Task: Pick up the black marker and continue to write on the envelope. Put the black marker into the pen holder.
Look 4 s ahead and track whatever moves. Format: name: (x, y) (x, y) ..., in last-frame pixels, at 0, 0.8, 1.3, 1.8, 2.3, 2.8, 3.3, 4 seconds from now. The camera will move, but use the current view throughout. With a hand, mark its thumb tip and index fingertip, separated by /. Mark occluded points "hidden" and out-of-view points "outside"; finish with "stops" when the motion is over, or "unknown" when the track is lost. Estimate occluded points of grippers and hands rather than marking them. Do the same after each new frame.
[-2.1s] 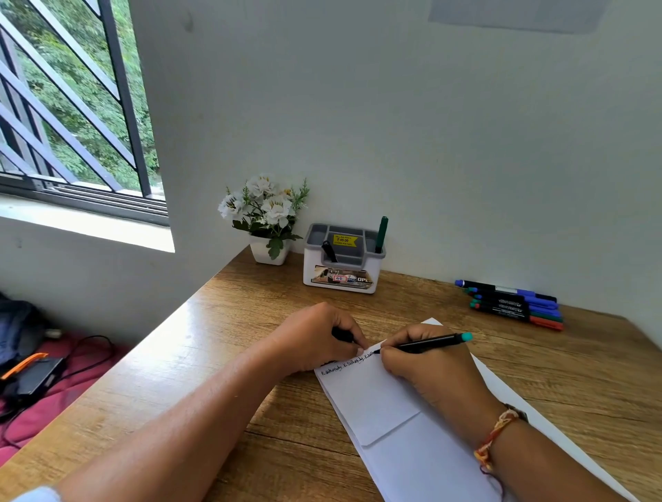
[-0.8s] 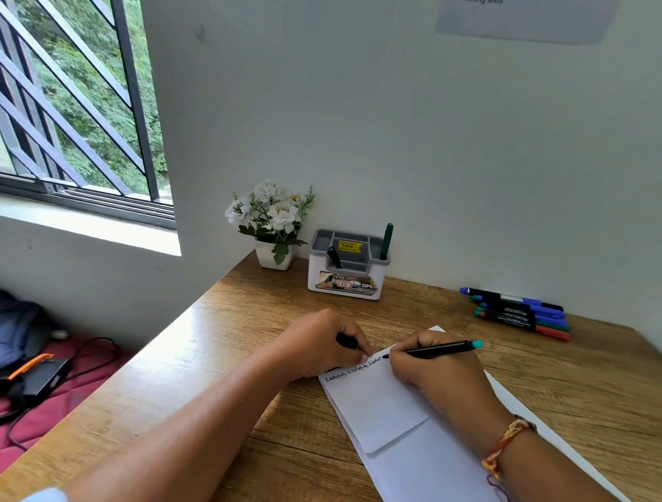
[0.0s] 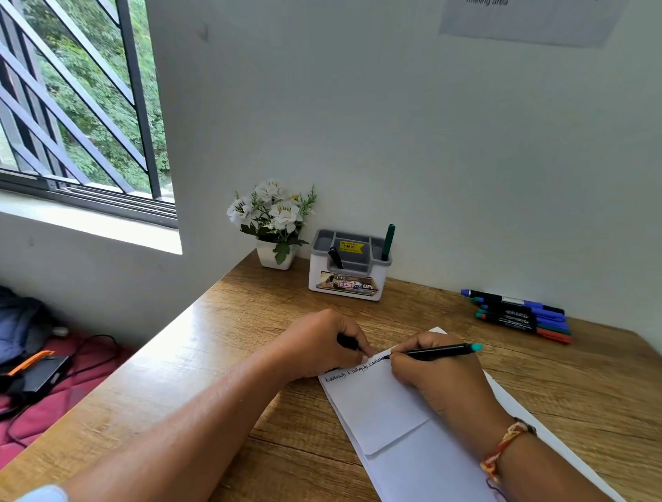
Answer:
black marker: (435, 352) (439, 352) (445, 349) (456, 341) (461, 336) (454, 337) (432, 336) (408, 335)
black marker cap: (348, 341) (347, 341) (346, 341) (337, 300) (362, 298) (363, 308) (360, 321) (367, 311)
left hand: (364, 355)/(375, 352) (363, 354)/(375, 353) (364, 357)/(374, 353) (340, 284)/(354, 285) (377, 310)/(372, 300) (383, 325)/(381, 308) (384, 337)/(396, 320) (371, 321)/(385, 311)
right hand: (395, 358)/(391, 358) (397, 358)/(394, 359) (401, 352)/(396, 353) (407, 320)/(395, 310) (418, 315)/(407, 302) (419, 315)/(406, 309) (401, 322)/(404, 327) (420, 311)/(388, 318)

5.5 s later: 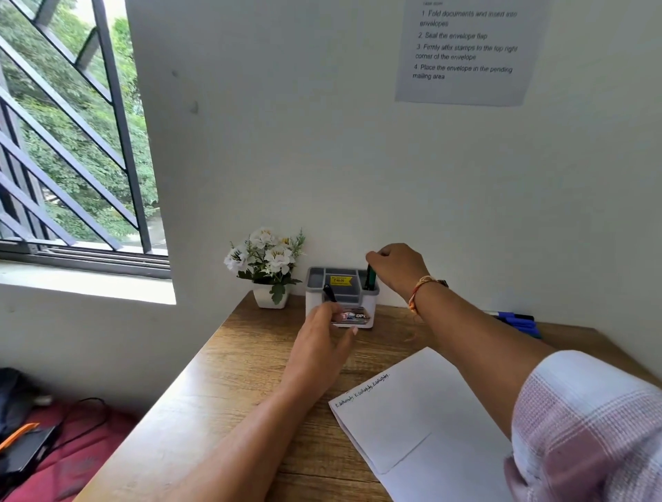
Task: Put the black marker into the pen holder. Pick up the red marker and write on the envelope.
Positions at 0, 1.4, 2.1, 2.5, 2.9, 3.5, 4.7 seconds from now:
red marker: hidden hidden (418, 325) (434, 349) (437, 353) (464, 344) (435, 366)
red marker cap: hidden hidden (391, 344) (394, 351) (399, 352) (364, 337) (362, 371)
left hand: (353, 326)/(342, 303) (381, 354)/(383, 349) (398, 352)/(395, 343) (406, 360)/(412, 345) (391, 355)/(406, 345) (372, 340)/(375, 335) (379, 382)/(388, 370)
right hand: (372, 255)/(380, 274) (471, 333)/(471, 328) (436, 310)/(430, 311) (413, 331)/(396, 341) (407, 338)/(389, 343) (429, 327)/(406, 340) (402, 375)/(396, 374)

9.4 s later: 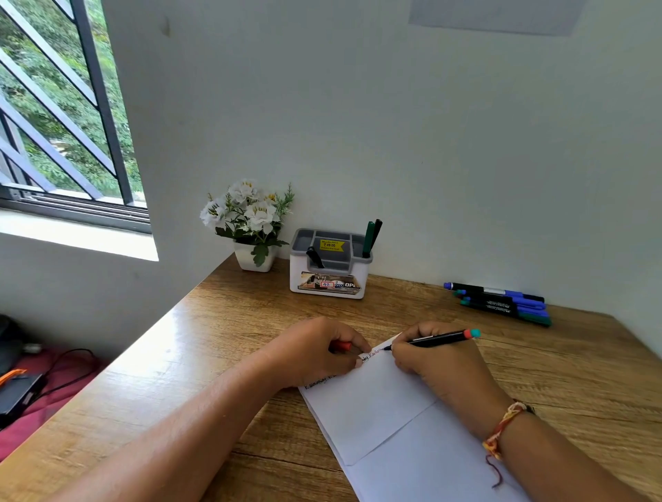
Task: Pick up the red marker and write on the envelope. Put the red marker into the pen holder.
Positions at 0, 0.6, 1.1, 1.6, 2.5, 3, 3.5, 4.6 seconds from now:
red marker: (434, 340) (436, 340) (442, 337) (463, 314) (426, 326) (426, 329) (399, 330) (374, 203)
red marker cap: (343, 346) (344, 346) (342, 345) (347, 308) (363, 322) (376, 328) (354, 314) (376, 195)
left hand: (361, 358)/(374, 347) (361, 357)/(375, 346) (361, 358)/(374, 345) (355, 319)/(362, 309) (375, 332)/(386, 319) (377, 336)/(389, 330) (360, 326)/(368, 312) (346, 301)/(333, 273)
right hand: (397, 348)/(393, 349) (399, 349)/(394, 348) (405, 344)/(401, 349) (424, 283)/(400, 294) (405, 303)/(391, 313) (418, 295)/(389, 317) (456, 268)/(368, 310) (364, 210)/(371, 213)

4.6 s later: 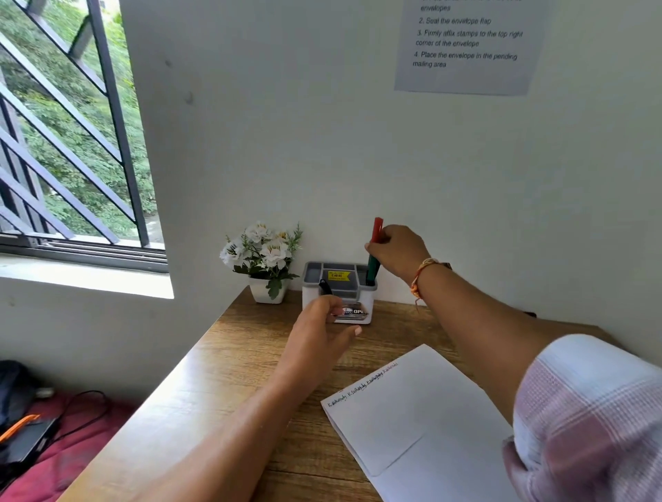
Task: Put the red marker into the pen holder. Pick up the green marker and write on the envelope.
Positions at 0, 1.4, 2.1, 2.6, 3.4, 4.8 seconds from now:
red marker: (375, 238) (370, 264) stops
green marker: hidden (474, 326) (419, 333) (439, 347) (462, 340) (442, 348)
green marker cap: hidden hidden (405, 358) (397, 352) (394, 344) (369, 372)
left hand: (357, 326)/(343, 302) (379, 356)/(376, 334) (395, 352)/(389, 335) (405, 360)/(398, 350) (395, 346)/(397, 351) (382, 371)/(391, 357)
right hand: (367, 244)/(373, 246) (483, 328)/(481, 318) (425, 309)/(423, 307) (420, 327)/(413, 340) (435, 317)/(403, 334) (408, 362)/(405, 356)

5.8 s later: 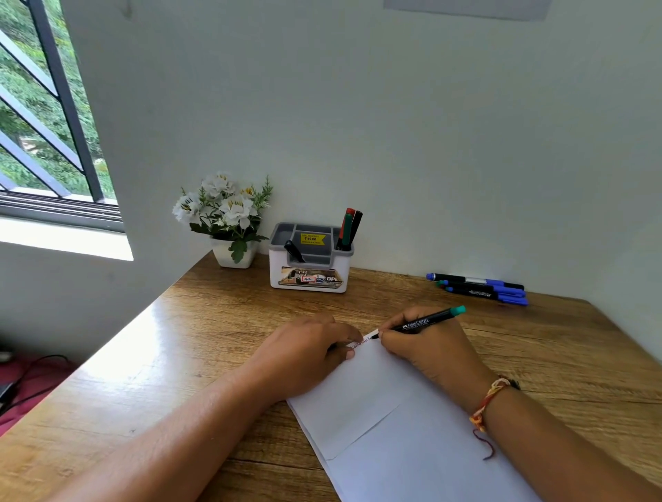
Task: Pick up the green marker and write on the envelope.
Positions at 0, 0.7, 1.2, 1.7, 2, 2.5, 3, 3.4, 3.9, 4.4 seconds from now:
green marker: (420, 323) (422, 321) (424, 320) (426, 318) (425, 319) (426, 317) (428, 318) stops
right hand: (384, 334)/(381, 334) (386, 334)/(383, 332) (389, 332)/(384, 331) (391, 333)/(385, 329) (390, 331)/(387, 330) (390, 332)/(388, 328) (393, 330)/(389, 328) (395, 329)/(392, 327) stops

